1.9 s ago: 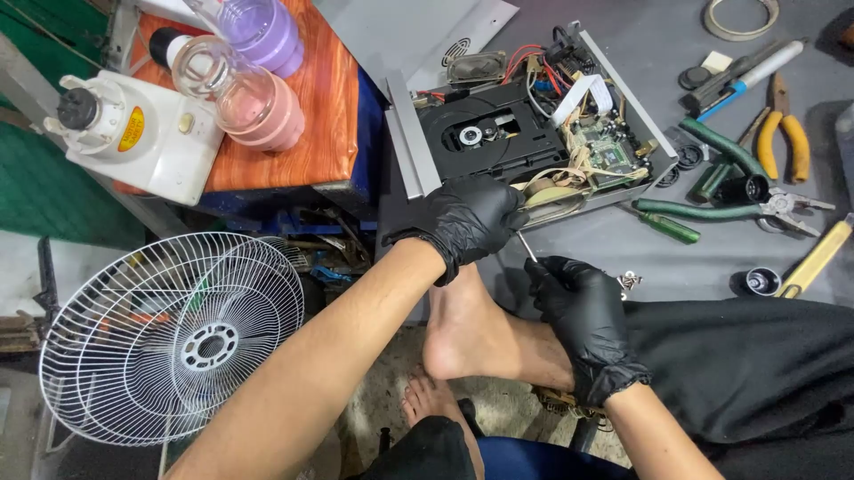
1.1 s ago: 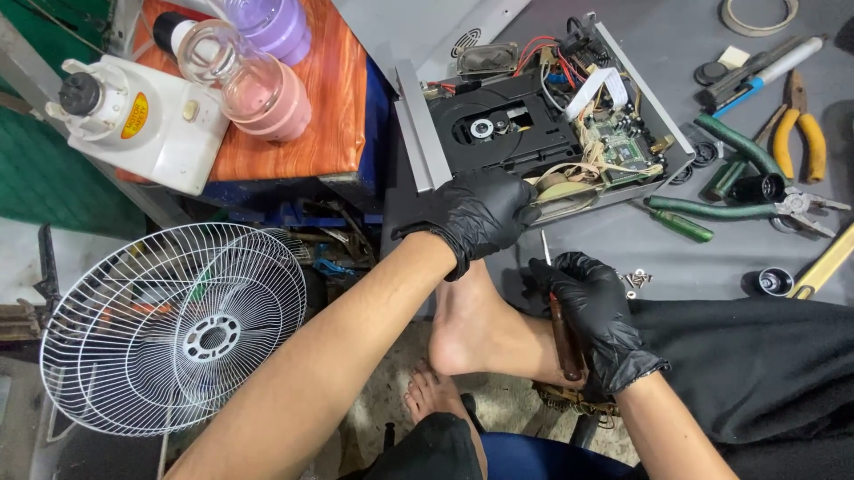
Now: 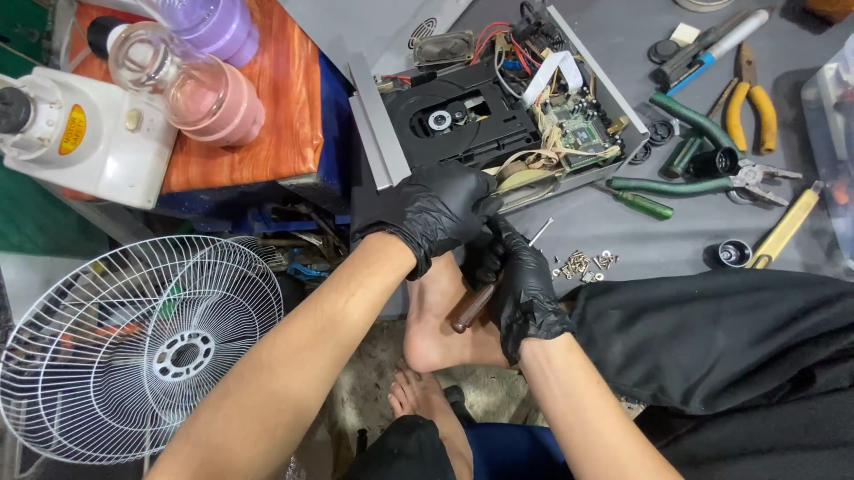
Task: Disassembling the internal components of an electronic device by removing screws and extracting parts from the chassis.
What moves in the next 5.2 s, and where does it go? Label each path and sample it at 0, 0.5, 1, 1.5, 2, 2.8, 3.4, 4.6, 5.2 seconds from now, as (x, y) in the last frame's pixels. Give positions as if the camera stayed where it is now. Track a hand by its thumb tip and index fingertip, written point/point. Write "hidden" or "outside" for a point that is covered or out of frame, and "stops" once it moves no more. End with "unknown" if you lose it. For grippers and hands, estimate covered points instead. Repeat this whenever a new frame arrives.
screwdriver with brown handle and red collar: (494, 284) (478, 282) (487, 285) (489, 282) (626, 233) (609, 232) (630, 236) (590, 258) (598, 252)
left hand: (489, 207)/(475, 209) (490, 202)/(472, 206) (486, 207)/(472, 210) (492, 206)/(469, 212) (505, 211)/(482, 201) (496, 200)/(470, 207) (507, 192)/(514, 153) (511, 286)/(516, 266) (506, 286)/(511, 265)
right hand: (490, 217)/(495, 242) (485, 223)/(494, 250) (494, 216)/(494, 243) (494, 220)/(499, 241) (583, 227)/(588, 224) (587, 247)/(584, 234) (613, 248)/(614, 246) (612, 290)/(589, 269) (604, 271)/(578, 254)

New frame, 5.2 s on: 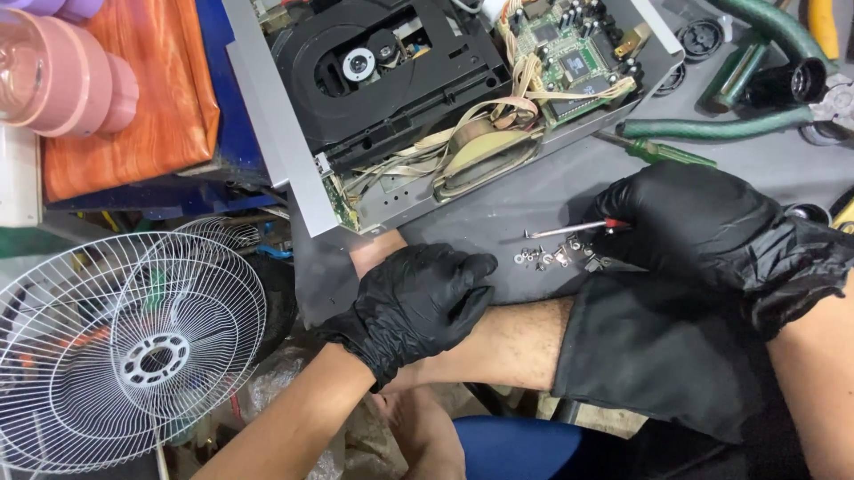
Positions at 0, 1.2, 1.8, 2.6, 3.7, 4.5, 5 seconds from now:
screwdriver with brown handle and red collar: (612, 224) (610, 213) (597, 207) (584, 210) (583, 222) (572, 229) (555, 237)
small silver screw: hidden hidden hidden (538, 244) (469, 228) stops
left hand: (480, 290)/(486, 261) (476, 289)/(483, 262) (544, 280)/(537, 241) (525, 263)/(524, 243) (444, 247)/(459, 221) (449, 254)/(456, 233) (450, 250)/(463, 225)
right hand: (621, 252)/(584, 227) (597, 247)/(589, 225) (588, 239)/(607, 256) (575, 234)/(556, 234) (593, 261)/(561, 221) (589, 258)/(567, 241) (560, 270)/(535, 232)

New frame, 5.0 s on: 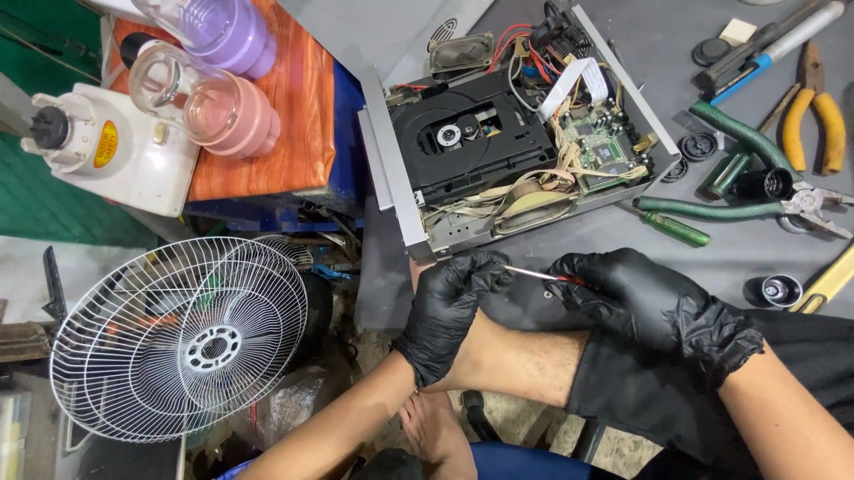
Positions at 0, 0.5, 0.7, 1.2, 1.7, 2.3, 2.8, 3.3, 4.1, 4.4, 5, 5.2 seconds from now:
screwdriver with brown handle and red collar: (574, 280) (538, 291) (533, 290) (526, 282) (525, 281) (528, 284) (526, 288) (534, 303) (535, 299) (536, 294) (539, 294) (542, 291)
small silver screw: (506, 268) (510, 263) (506, 257) (497, 243) (496, 236) hidden hidden hidden hidden hidden hidden hidden
left hand: (490, 278)/(504, 260) (505, 248)/(501, 242) (516, 249)/(510, 244) (527, 252)/(516, 244) (496, 264)/(511, 254) (498, 259)/(514, 253) (502, 235)/(511, 246) (507, 244)/(515, 247) (504, 243)/(519, 249) (512, 242)/(521, 256) (510, 261)/(522, 250) (519, 278)/(533, 265)
right hand: (576, 305)/(558, 275) (551, 321)/(546, 309) (538, 321)/(529, 314) (540, 298)/(527, 301) (538, 297)/(526, 306) (539, 297)/(527, 312) (533, 307)/(525, 311) (533, 329)/(525, 301) (546, 325)/(528, 318) (557, 317)/(531, 303) (563, 347)/(551, 316) (572, 345)/(555, 304)

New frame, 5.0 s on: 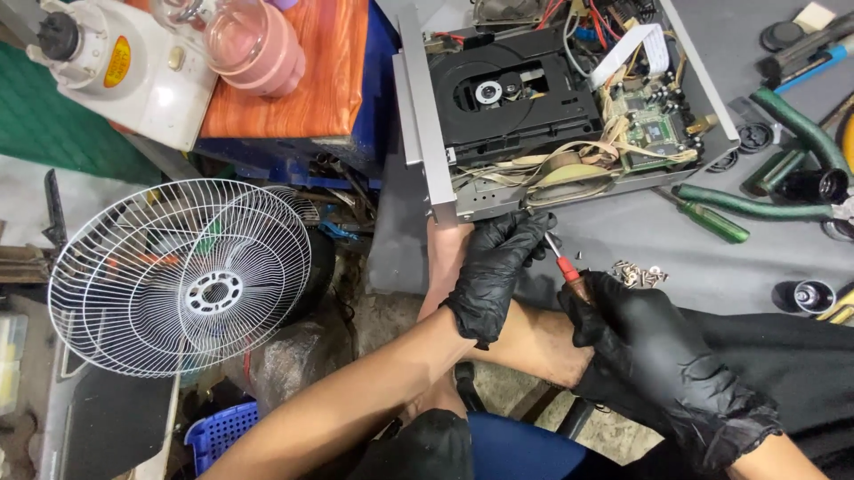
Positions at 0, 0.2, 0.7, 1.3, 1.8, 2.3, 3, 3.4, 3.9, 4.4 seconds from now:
screwdriver with brown handle and red collar: (568, 269) (573, 267) (566, 265) (570, 270) (585, 260) (618, 241) (666, 212) (716, 210) stops
left hand: (539, 233)/(553, 222) (548, 251)/(564, 239) (541, 244)/(556, 236) (548, 240)/(556, 244) (501, 200)/(509, 175) (520, 206)/(517, 202) (524, 208)/(523, 207) (553, 215)/(538, 196) (523, 202)/(527, 200) (517, 203)/(526, 204)
right hand: (586, 325)/(573, 294) (595, 324)/(578, 282) (592, 329)/(573, 307) (589, 316)/(577, 301) (657, 284)/(637, 284) unknown

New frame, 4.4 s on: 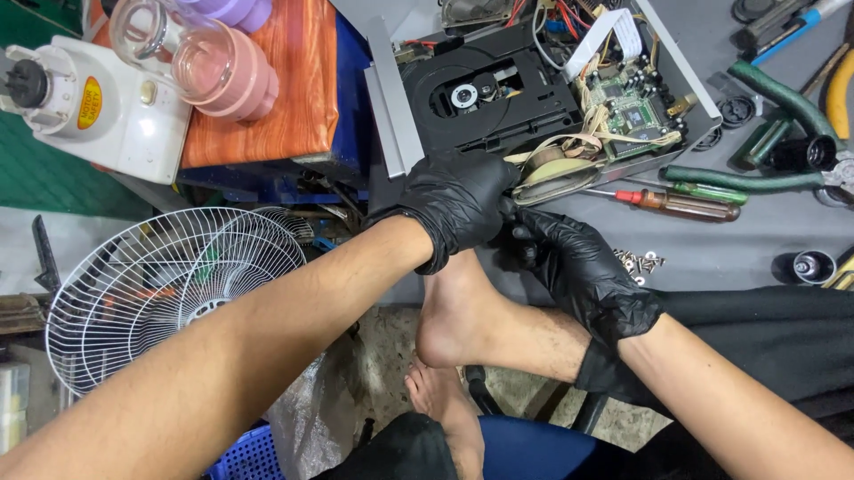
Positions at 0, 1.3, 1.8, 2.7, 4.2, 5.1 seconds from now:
left hand: (487, 208)/(497, 208) (485, 208)/(499, 203) (494, 205)/(501, 200) (519, 196)/(485, 198) (508, 203)/(504, 179) (511, 199)/(503, 175)
right hand: (523, 219)/(513, 209) (526, 232)/(522, 224) (593, 220)/(587, 209) (526, 225)/(525, 207) (674, 267)/(653, 250) (648, 266)/(625, 251)

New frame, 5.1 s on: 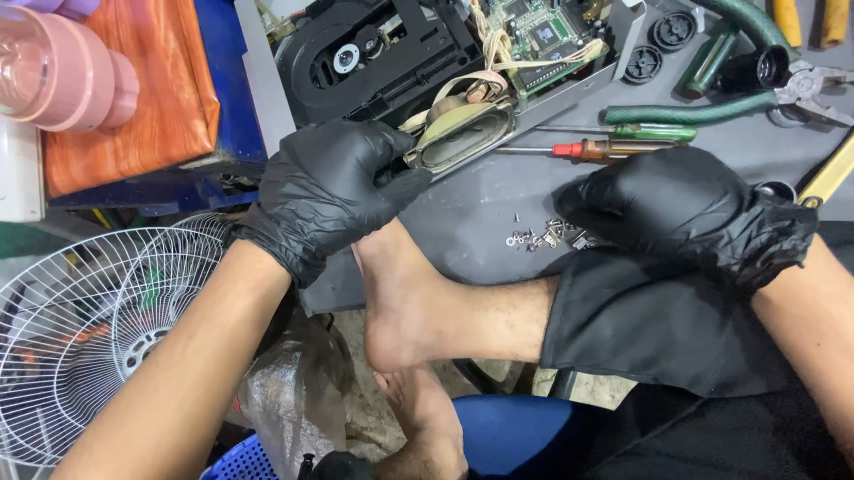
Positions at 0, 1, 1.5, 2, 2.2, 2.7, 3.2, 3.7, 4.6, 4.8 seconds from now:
open DVD player chassis: (443, 53) (443, 39) (440, 31) (443, 30) (444, 29) (434, 33) (427, 44) stops
small metal screw: hidden hidden (586, 203) (594, 162) (601, 156) (518, 191) (437, 225) (431, 203) (413, 180) (417, 178)
left hand: (416, 180)/(408, 151) (417, 176)/(404, 157) (420, 180)/(412, 144) (412, 178)/(401, 172) (422, 181)/(418, 141) (443, 203)/(433, 91) (438, 238)/(417, 206) (410, 237)/(409, 210) (426, 198)/(406, 183) (426, 204)/(406, 188)
right hand: (590, 224)/(567, 211) (600, 187)/(575, 195) (604, 195)/(570, 190) (633, 146)/(595, 148) (623, 142)/(590, 151) (549, 172)/(540, 170) (447, 220)/(435, 212) (455, 222)/(440, 202) (440, 224)/(434, 198) (446, 215)/(431, 188)

